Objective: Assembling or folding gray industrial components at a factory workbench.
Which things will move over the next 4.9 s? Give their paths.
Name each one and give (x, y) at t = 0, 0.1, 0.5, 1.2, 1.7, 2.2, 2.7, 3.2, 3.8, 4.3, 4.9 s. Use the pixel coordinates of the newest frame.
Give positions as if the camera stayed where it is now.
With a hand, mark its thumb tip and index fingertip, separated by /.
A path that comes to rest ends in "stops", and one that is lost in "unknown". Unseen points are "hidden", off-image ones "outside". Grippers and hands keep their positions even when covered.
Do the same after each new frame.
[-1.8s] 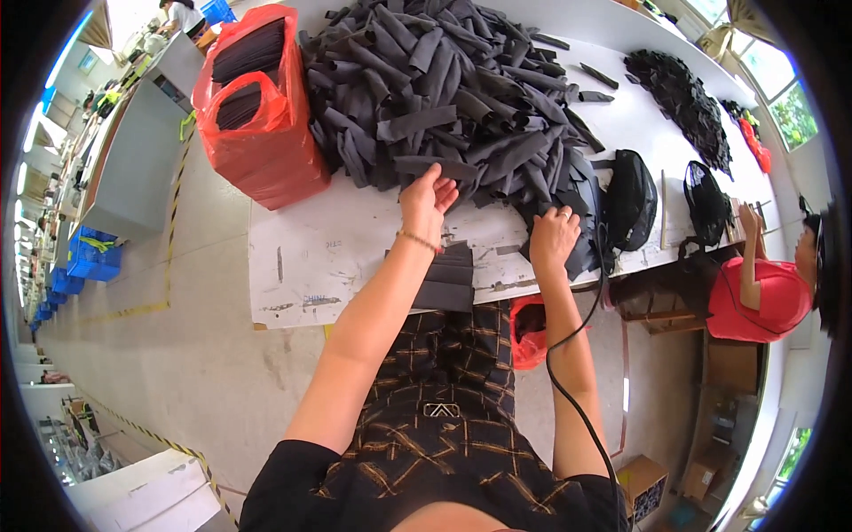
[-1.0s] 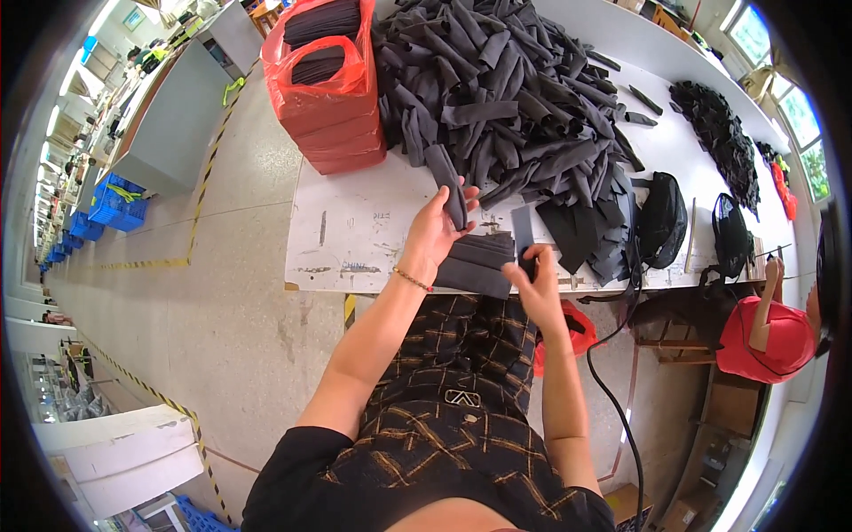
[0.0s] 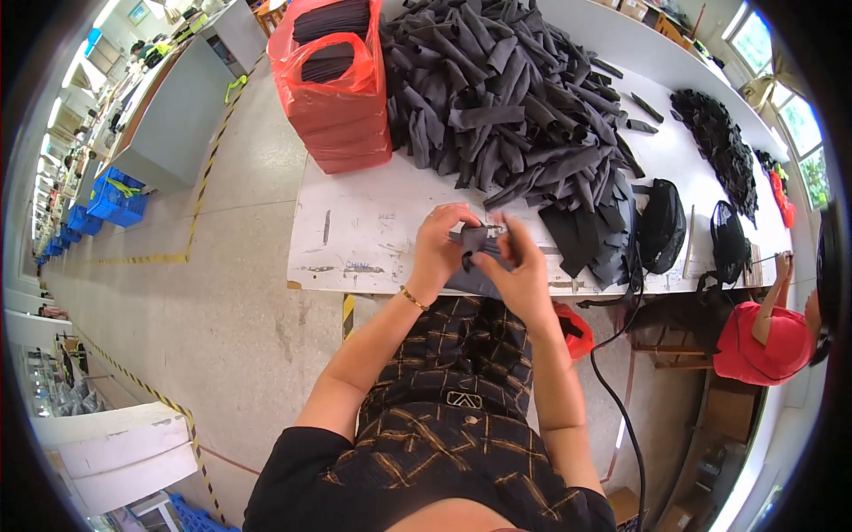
gray fabric sleeve: (479, 241) (480, 238) (437, 222) (428, 224) (427, 225) (391, 226) (405, 234) (402, 242) (414, 230) (421, 243) (423, 251)
flat black insert strip: (501, 252) (499, 253) (489, 260) (499, 252) (503, 245) (485, 265) (481, 257) hidden hidden hidden hidden
left hand: (471, 230)/(474, 217) (469, 230)/(472, 216) (445, 226)/(451, 224) (443, 217)/(450, 215) (457, 227)/(460, 209) (457, 219)/(477, 214) (475, 231)/(493, 226) (452, 225)/(473, 218) (443, 213)/(467, 196) (415, 226)/(419, 218) (396, 219)/(408, 215)
right hand: (479, 258)/(494, 231) (479, 254)/(484, 238) (486, 284)/(486, 243) (495, 262)/(502, 247) (507, 254)/(510, 239) (487, 285)/(497, 267) (487, 271)/(490, 262) (491, 265)/(492, 261) (489, 239)/(496, 234) (484, 255)/(490, 241) (484, 253)/(483, 249)

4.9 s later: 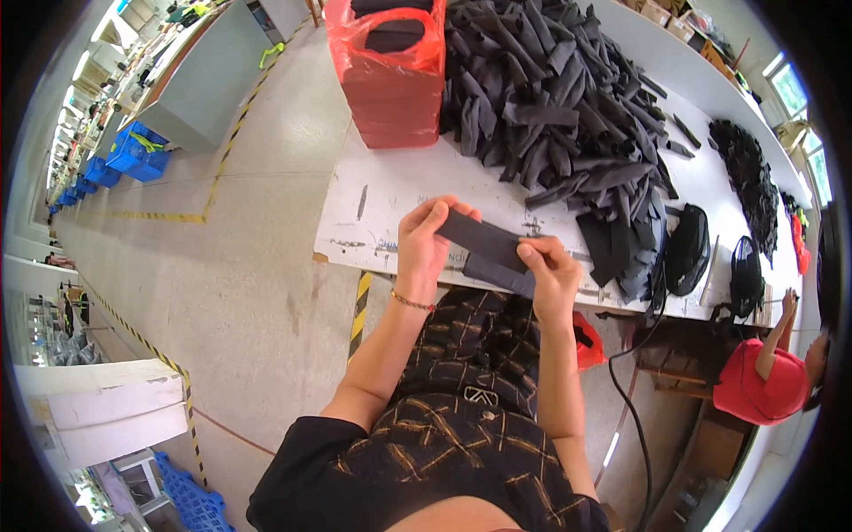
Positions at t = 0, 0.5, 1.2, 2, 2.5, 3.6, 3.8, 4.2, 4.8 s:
gray fabric sleeve: (485, 239) (511, 270) (512, 277) stops
gray fabric sleeve: hidden hidden (466, 163) (487, 200) (493, 204) (488, 209) (490, 209) (485, 211) (479, 208)
flat black insert strip: hidden hidden (594, 246) (545, 255) (552, 252) (528, 246) (532, 246) hidden hidden
left hand: (441, 202)/(452, 200) (461, 188)/(457, 184) (467, 159)/(468, 159) (494, 195)/(497, 197) (514, 213)/(502, 196) (511, 207)/(527, 205) (507, 202)/(525, 198) (504, 207)/(524, 206) (489, 194)/(513, 187)
right hand: (523, 249)/(523, 245) (551, 277)/(560, 272) (599, 255)/(599, 243) (527, 255)/(536, 237) (531, 248)/(537, 227) (527, 265)/(536, 252) (527, 262)/(534, 255) (525, 256)/(531, 253) (542, 236)/(541, 234)

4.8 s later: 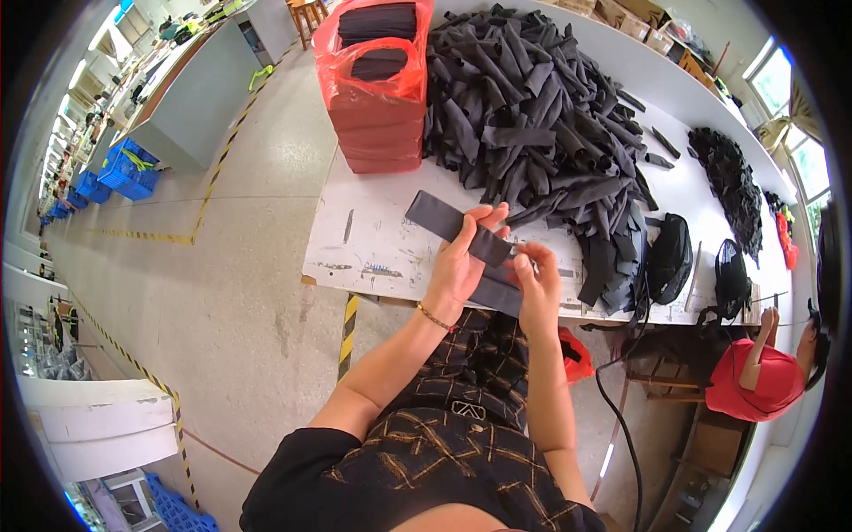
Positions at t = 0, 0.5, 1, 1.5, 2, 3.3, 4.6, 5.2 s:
gray fabric sleeve: (459, 229) (470, 254) (484, 288) (494, 289) stops
gray fabric sleeve: hidden hidden hidden hidden (455, 131) (472, 197) (472, 221) (479, 226)
flat black insert strip: hidden hidden hidden hidden (584, 258) (529, 266) (521, 265) (536, 263)
flat black insert strip: hidden hidden hidden hidden (601, 255) (556, 256) (552, 270) (552, 270)
left hand: (468, 214)/(491, 207) (432, 218)/(440, 211) (439, 239)/(445, 235) (427, 127)/(447, 137) (437, 129)/(468, 147) (471, 194)/(483, 196) (483, 224)/(487, 219) (497, 236)/(492, 217)
right hand: (521, 253)/(520, 251) (510, 265)/(514, 261) (520, 296)/(520, 297) (589, 258)/(604, 256) (588, 282)/(591, 273) (524, 292)/(543, 258) (529, 282)/(535, 262) (537, 272)/(538, 256)

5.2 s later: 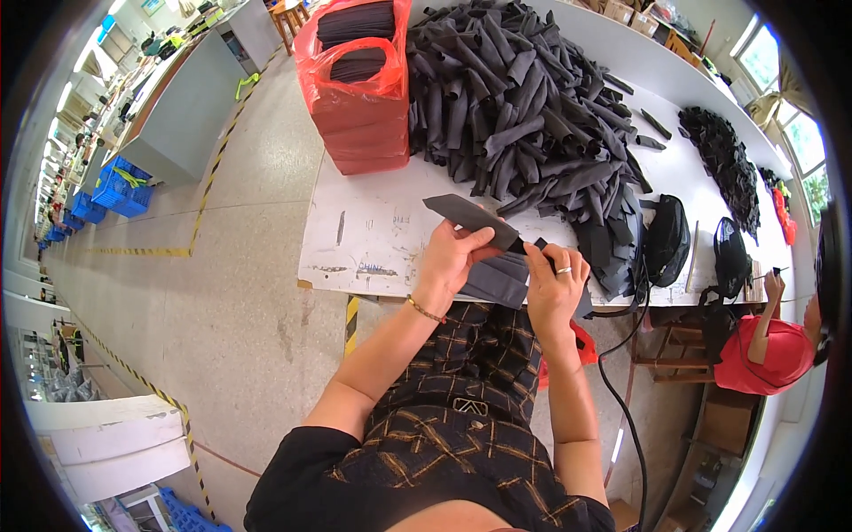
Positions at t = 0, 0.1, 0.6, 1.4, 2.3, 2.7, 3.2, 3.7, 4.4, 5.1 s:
gray fabric sleeve: (470, 219) (472, 221) (444, 223) (421, 230) (402, 240) (418, 230) (454, 261) (480, 282) (496, 267) (496, 267)
flat black insert strip: (530, 253) (530, 253) (505, 267) (502, 255) hidden hidden hidden hidden hidden hidden
gray fabric sleeve: hidden hidden hidden hidden hidden hidden hidden hidden (477, 165) (488, 206)
flat black insert strip: (545, 259) (545, 259) (545, 259) (545, 259) (545, 259) (545, 259) (545, 259) (545, 259) (550, 257) (515, 281)
left hand: (488, 229)/(483, 209) (497, 234)/(489, 211) (496, 226)/(518, 230) (492, 230)/(511, 229) (477, 218)/(498, 214) (466, 210)/(497, 202) (437, 219)/(446, 214) (465, 257)/(463, 252) (476, 169)/(471, 170) (489, 210)/(485, 210)
right hand: (532, 262)/(531, 246) (526, 261)/(528, 243) (502, 271)/(511, 252) (503, 266)/(505, 263) (506, 267)/(510, 264) (500, 248)/(506, 254) (516, 257)/(523, 254) (522, 284)/(522, 287) (553, 283)/(557, 277) (516, 249)/(518, 239)

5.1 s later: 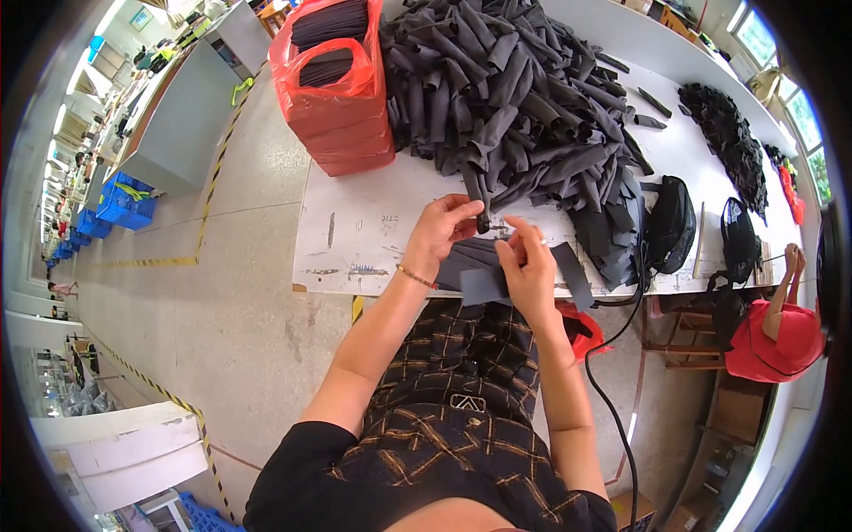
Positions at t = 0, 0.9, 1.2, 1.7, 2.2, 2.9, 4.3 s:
gray fabric sleeve: (477, 199) (474, 192) (514, 234) (445, 201) (452, 209) (450, 202) (431, 198)
flat black insert strip: (487, 285) (471, 302) (471, 302) (471, 302) (471, 302) (471, 302) (478, 258)
left hand: (478, 203)/(474, 203) (465, 207)/(465, 207) (462, 200)/(491, 225) (457, 198)/(468, 192) (460, 211)/(473, 193) (453, 209)/(465, 198) (428, 195)/(438, 195)
right hand: (505, 244)/(506, 232) (515, 238)/(519, 233) (528, 234)/(530, 231) (516, 240)/(524, 238) (495, 243)/(494, 244) (521, 229)/(517, 229) (507, 262)/(512, 232)

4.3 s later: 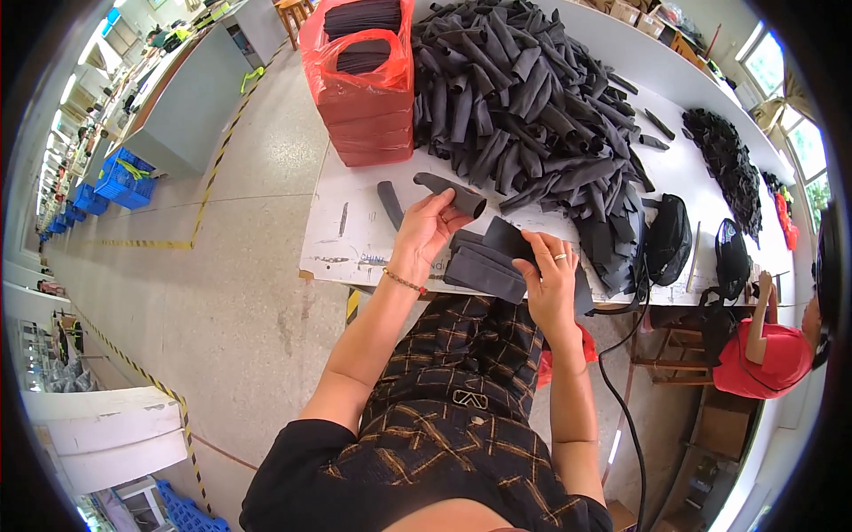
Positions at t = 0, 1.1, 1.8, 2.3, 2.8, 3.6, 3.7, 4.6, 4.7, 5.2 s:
gray fabric sleeve: (450, 194) (455, 200) (458, 202) (460, 204) (450, 195) (455, 193) (455, 193) (434, 199) stops
flat black insert strip: (513, 243) (497, 243) (483, 241) (477, 242) (479, 236) (484, 243) (483, 243) (477, 249) (472, 247) (478, 251)
left hand: (447, 191)/(456, 192) (461, 186)/(470, 193) (466, 187)/(475, 196) (470, 190)/(476, 198) (468, 186)/(474, 193) (468, 196)/(476, 189) (468, 195)/(477, 189) (471, 208)/(492, 210) (466, 210)/(486, 210) (435, 183)/(457, 179)
right hand: (521, 260)/(528, 231) (521, 251)/(519, 234) (521, 245)/(516, 229) (522, 241)/(517, 226) (530, 241)/(520, 225) (533, 246)/(523, 230) (533, 247)/(522, 231) (498, 259)/(500, 248) (493, 258)/(496, 247) (498, 272)/(506, 260)

